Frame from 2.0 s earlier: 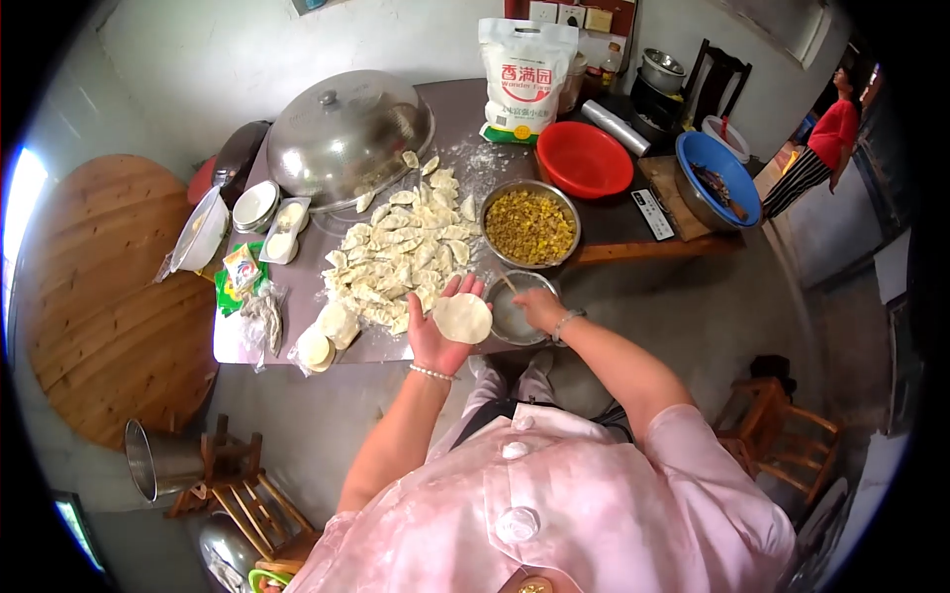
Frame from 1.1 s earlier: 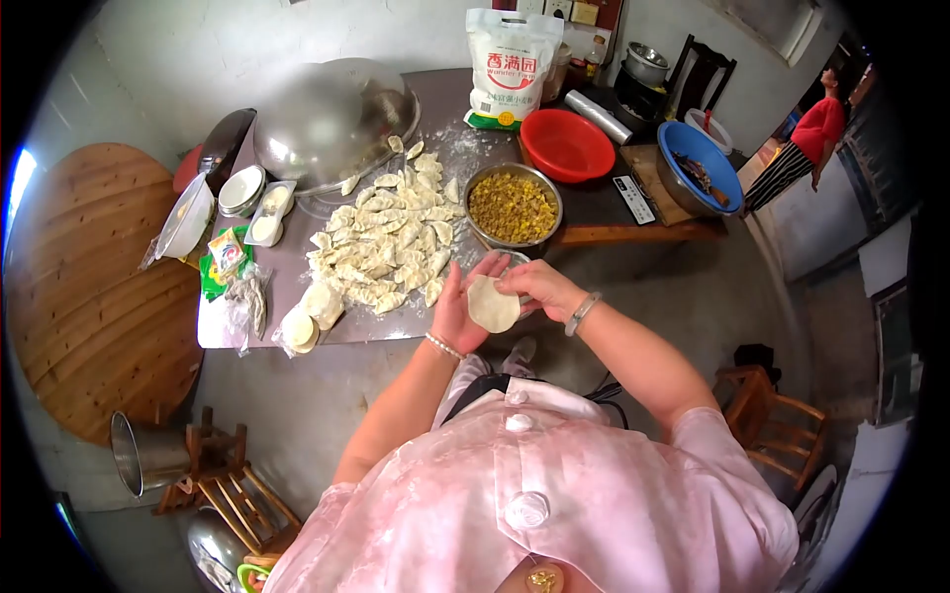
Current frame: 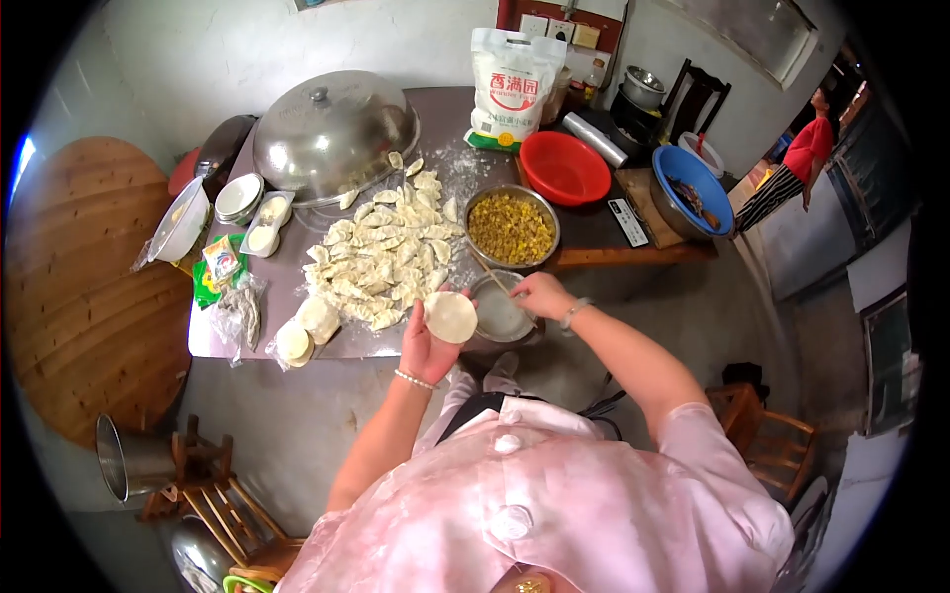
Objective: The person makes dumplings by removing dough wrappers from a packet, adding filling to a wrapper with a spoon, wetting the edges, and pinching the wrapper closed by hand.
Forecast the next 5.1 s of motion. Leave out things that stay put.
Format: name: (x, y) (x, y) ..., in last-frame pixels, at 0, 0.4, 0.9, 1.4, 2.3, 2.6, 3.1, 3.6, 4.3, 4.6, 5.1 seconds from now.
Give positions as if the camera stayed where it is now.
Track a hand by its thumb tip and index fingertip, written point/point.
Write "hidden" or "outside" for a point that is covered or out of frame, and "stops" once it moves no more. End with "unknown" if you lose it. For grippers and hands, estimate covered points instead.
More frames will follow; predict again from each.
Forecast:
round dough wrapper: (450, 316) (447, 316) (455, 318) (447, 318) (458, 319) (469, 319) hidden hidden (446, 320) stops
wooden chopstick: (497, 280) (493, 285) (526, 276) (499, 290) stops
metal spoon: hidden hidden hidden hidden hidden hidden hidden hidden (528, 258) (517, 223) (512, 250)
left hand: (417, 303)/(451, 290) (410, 298)/(447, 286) (418, 300)/(459, 294) (409, 300)/(450, 291) (420, 300)/(458, 288) (431, 299)/(471, 288) unknown
right hand: (516, 304)/(513, 297) (514, 310)/(498, 300) (547, 290)/(541, 281) (526, 301)/(521, 300) (567, 311)/(565, 303) (686, 280)/(707, 251) (666, 349)/(664, 344) (567, 285)/(567, 288) (534, 262)/(532, 266) (537, 232)/(527, 222) (522, 248)/(515, 248)

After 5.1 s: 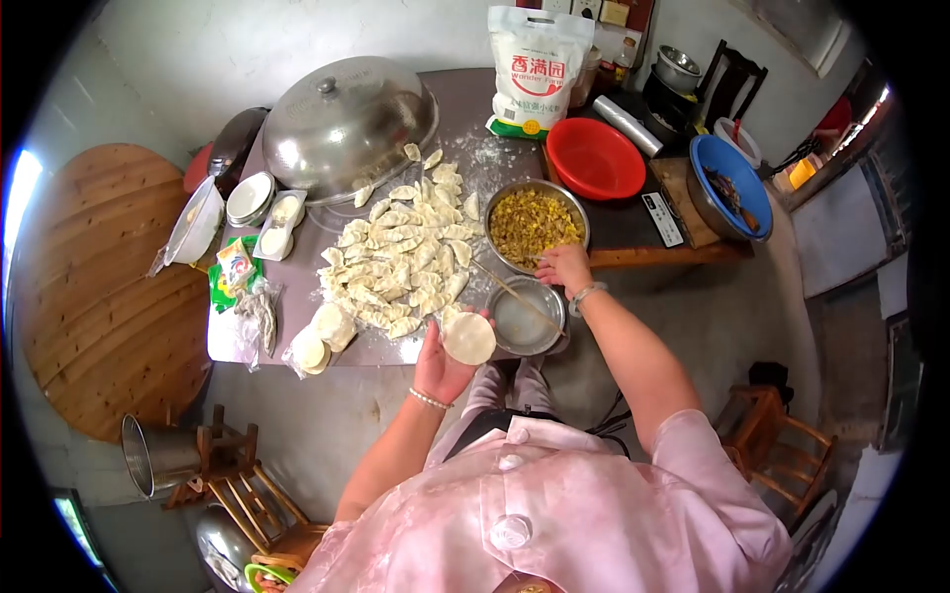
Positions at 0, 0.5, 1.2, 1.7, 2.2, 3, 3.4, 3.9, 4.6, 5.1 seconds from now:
round dough wrapper: (468, 338) (472, 323) (478, 303) (495, 299) (494, 300) (478, 308) (507, 336) (525, 358) (528, 363) (532, 364)
metal spoon: (537, 255) (552, 255) (549, 263) (524, 297) (535, 293) (558, 268) (564, 286) stops
right hand: (547, 255)/(541, 253) (569, 252)/(565, 252) (581, 265)/(572, 263) (556, 316)/(548, 306) (566, 309)/(556, 299) (569, 287)/(572, 271) (560, 359)/(548, 351) (552, 388)/(545, 385) (550, 394)/(548, 389) (553, 376)/(558, 373)

